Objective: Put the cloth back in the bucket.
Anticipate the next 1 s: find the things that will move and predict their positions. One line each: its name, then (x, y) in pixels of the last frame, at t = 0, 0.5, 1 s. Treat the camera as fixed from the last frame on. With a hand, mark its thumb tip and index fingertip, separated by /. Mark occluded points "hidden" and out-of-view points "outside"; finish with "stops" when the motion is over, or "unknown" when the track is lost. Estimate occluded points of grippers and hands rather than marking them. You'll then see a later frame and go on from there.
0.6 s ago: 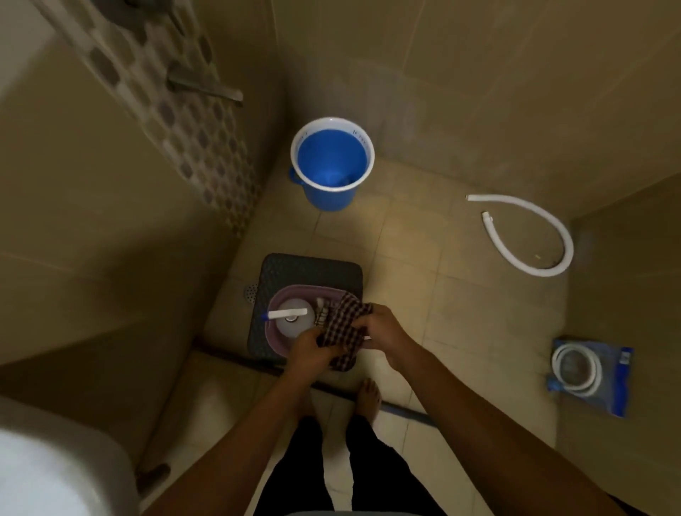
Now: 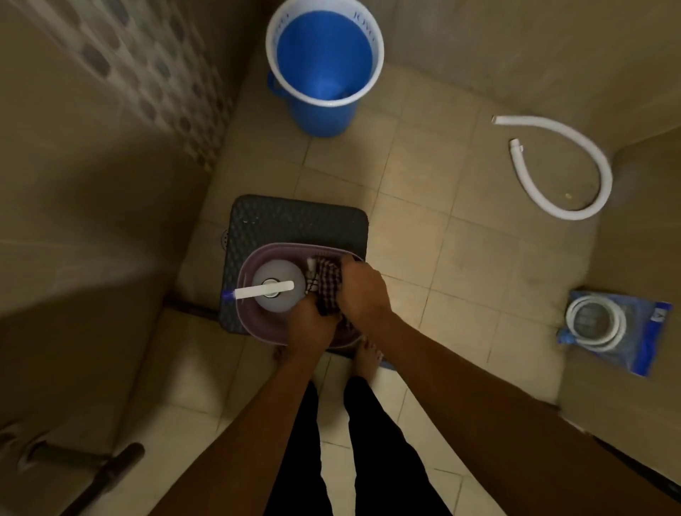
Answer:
left hand: (337, 312)/(333, 309) (317, 311)/(320, 319) (318, 320)/(320, 316)
right hand: (339, 278)/(340, 266) (328, 297)/(333, 264) (325, 293)/(329, 265)

